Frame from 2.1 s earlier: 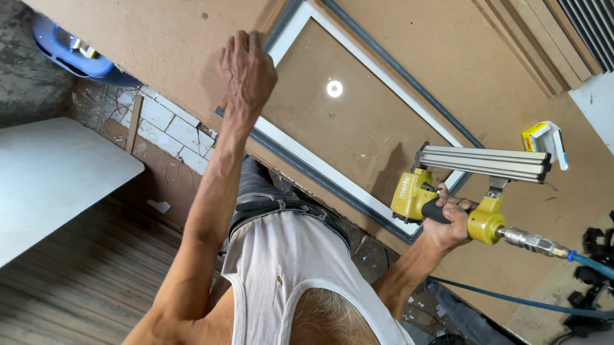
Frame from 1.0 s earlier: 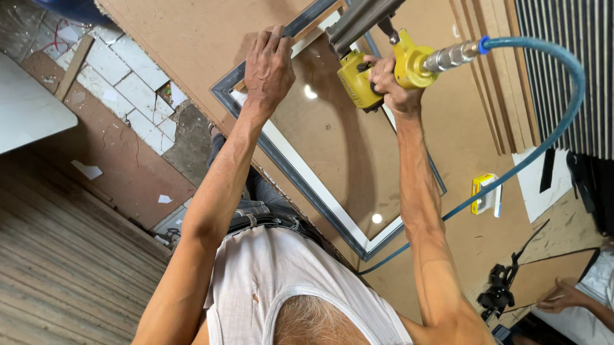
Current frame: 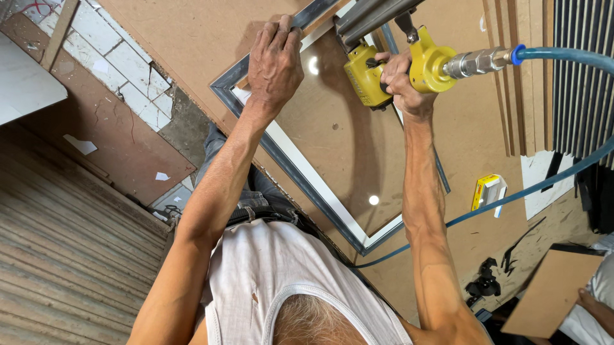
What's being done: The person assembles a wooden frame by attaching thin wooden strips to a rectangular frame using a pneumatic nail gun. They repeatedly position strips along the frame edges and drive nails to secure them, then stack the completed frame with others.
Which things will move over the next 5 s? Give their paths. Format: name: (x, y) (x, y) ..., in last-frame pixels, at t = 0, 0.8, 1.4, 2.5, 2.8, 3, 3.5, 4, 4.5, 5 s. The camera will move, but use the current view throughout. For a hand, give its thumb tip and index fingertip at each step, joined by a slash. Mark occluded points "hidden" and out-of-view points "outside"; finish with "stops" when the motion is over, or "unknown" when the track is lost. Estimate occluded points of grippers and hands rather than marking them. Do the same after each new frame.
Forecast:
yellow pneumatic nail gun with blue hose: (393, 59) (341, 89) (399, 184) (387, 274) (384, 280) (384, 284) (385, 287) (386, 285) (389, 284) (405, 285)
grey and white rectangular picture frame: (331, 129) (331, 129) (335, 119) (416, 165) (337, 159) (349, 158) stops
short thin wooden strip: (293, 43) (283, 46) (281, 42) (488, 226) (402, 228) (409, 227) stops
long thin wooden strip: hidden hidden hidden hidden (475, 66) (475, 66) (470, 68) (417, 100) (391, 134) (382, 124)
left hand: (293, 43)/(295, 27) (263, 66)/(262, 51) (255, 37)/(262, 23) (465, 161)/(469, 170) (407, 201)/(407, 206) (465, 108)/(477, 120) (461, 55)/(460, 60) (396, 86)/(402, 88) (365, 109)/(373, 109) (393, 151)/(398, 149)
right hand: (392, 80)/(399, 77) (342, 111)/(346, 111) (394, 200)/(403, 196) (387, 272)/(392, 275) (384, 282)/(388, 284) (383, 287)/(388, 289) (382, 291)/(396, 295) (387, 287)/(390, 290) (388, 287)/(390, 289) (402, 289)/(418, 295)

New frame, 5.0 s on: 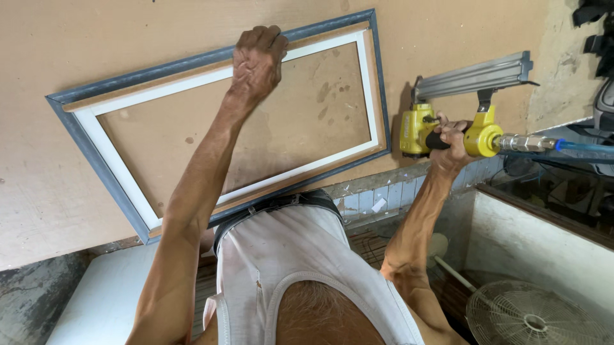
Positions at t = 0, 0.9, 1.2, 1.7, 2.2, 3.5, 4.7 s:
yellow pneumatic nail gun with blue hose: (451, 123) (381, 83) (380, 86) (315, 97) (317, 99) (226, 124) (442, 115)
grey and white rectangular picture frame: (233, 127) (233, 127) (233, 127) (233, 127) (233, 127) (233, 127) (265, 130)
short thin wooden strip: (376, 91) (376, 91) (376, 91) (376, 91) (376, 91) (376, 91) (407, 116)
long thin wooden strip: (219, 66) (211, 71) (212, 72) (206, 70) (205, 70) (207, 61) (255, 76)
left hand: (282, 48)/(283, 41) (290, 54)/(286, 50) (289, 55)/(285, 52) (247, 62)/(242, 59) (247, 58)/(243, 61) (173, 72)/(172, 68) (257, 76)/(232, 55)
right hand: (451, 130)/(476, 114) (382, 92)/(389, 88) (381, 94)/(387, 93) (315, 112)/(322, 99) (318, 111)/(322, 103) (228, 134)/(232, 128) (440, 119)/(450, 112)

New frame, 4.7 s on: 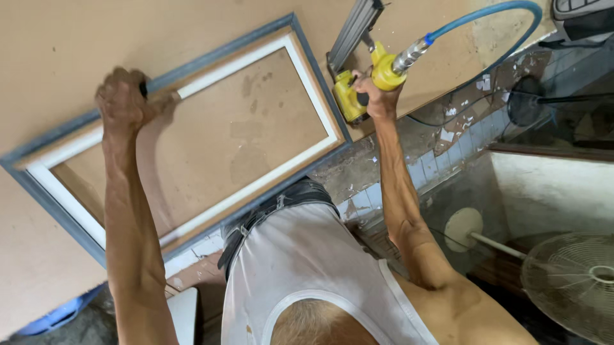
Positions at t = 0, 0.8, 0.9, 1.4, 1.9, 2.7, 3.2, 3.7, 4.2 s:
yellow pneumatic nail gun with blue hose: (365, 77) (376, 88) (378, 88) (368, 82) (381, 78) (377, 83) (377, 80) (367, 83) (370, 83)
grey and white rectangular picture frame: (187, 144) (200, 148) stops
short thin wooden strip: (319, 86) (333, 95) stops
long thin wooden strip: (158, 96) (176, 93) stops
left hand: (173, 98)/(142, 86) (195, 99)/(173, 77) (190, 102)/(172, 84) (418, 86)/(414, 52) (426, 87)/(425, 69) (435, 93)/(437, 71) (435, 89)/(435, 68) (437, 91)/(437, 52) (314, 121)/(307, 78)
right hand: (364, 81)/(370, 70) (375, 95)/(379, 92) (375, 93)/(380, 93) (374, 83)/(378, 74) (485, 50)/(474, 40) (474, 52)/(473, 50) (471, 66)/(469, 50) (375, 84)/(393, 70) (365, 88)/(371, 82)

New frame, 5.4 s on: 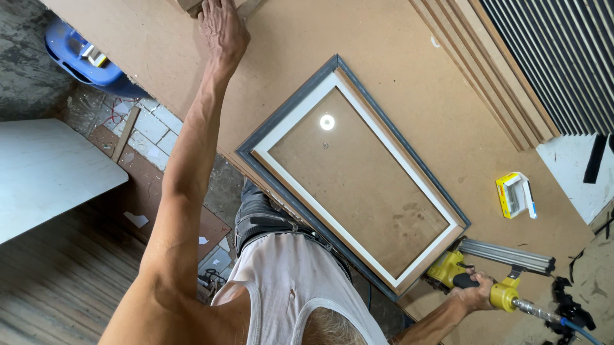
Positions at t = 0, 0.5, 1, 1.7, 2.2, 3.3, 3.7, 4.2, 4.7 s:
yellow pneumatic nail gun with blue hose: (475, 276) (475, 275) (485, 279) (383, 124) (371, 116) (332, 141) (336, 142) (453, 245) (445, 310)
grey and white rectangular picture frame: (355, 180) (355, 180) (355, 180) (355, 180) (355, 180) (355, 180) (355, 180) (349, 164) (353, 164)
short thin wooden strip: (235, 11) (283, 99) (285, 104) (297, 107) (298, 112) (292, 112) (294, 112) (285, 113) (278, 93)
left hand: (235, 14)/outside (270, 105)/(271, 100) (274, 117)/(279, 104) (286, 117)/(289, 111) (289, 122)/(291, 112) (280, 135)/(277, 122) (276, 130)/(276, 121) (271, 124)/(271, 107) (276, 117)/(264, 107)
right hand: (482, 271)/(493, 275) (477, 274)/(482, 277) (488, 280)/(500, 282) (380, 134)/(388, 126) (367, 124)/(376, 125) (332, 153)/(339, 153) (338, 156)/(344, 153) (456, 256)/(468, 249) (459, 324)/(452, 322)

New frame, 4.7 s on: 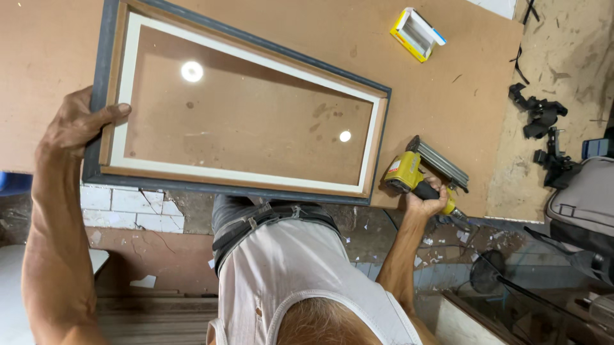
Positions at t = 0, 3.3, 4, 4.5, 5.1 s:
yellow pneumatic nail gun with blue hose: (424, 180) (412, 173) (412, 173) (412, 173) (426, 177)
grey and white rectangular picture frame: hidden outside (251, 122) stops
left hand: (129, 109)/(116, 108) outside (116, 126)/(101, 131) (119, 110)/(97, 118) outside

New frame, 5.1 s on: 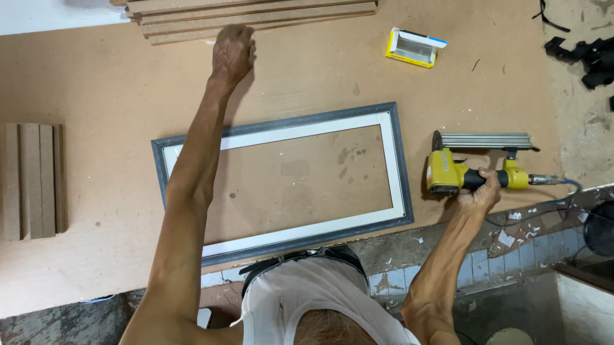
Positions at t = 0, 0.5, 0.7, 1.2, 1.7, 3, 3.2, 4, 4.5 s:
yellow pneumatic nail gun with blue hose: (475, 171) (463, 168) (456, 166) (441, 176) (443, 172) (390, 156) (389, 159) (336, 163) (308, 172)
long thin wooden strip: (264, 27) (260, 35) (246, 57) (284, 139) (275, 137) (259, 138) (258, 138) (257, 137) (248, 140)
left hand: (252, 45)/(251, 30) (257, 42)/(251, 28) (247, 57)/(248, 56) (268, 136)/(271, 131) (294, 126)/(297, 122) (300, 133)/(304, 128) (299, 134)/(303, 129) (288, 133)/(291, 131) (251, 138)/(249, 134)
right hand: (484, 170)/(487, 170) (468, 167)/(478, 164) (470, 164)/(473, 165) (436, 175)/(449, 170) (441, 170)/(452, 170) (393, 160)/(396, 161) (392, 161)/(396, 162) (337, 169)/(344, 162) (311, 178)/(317, 171)

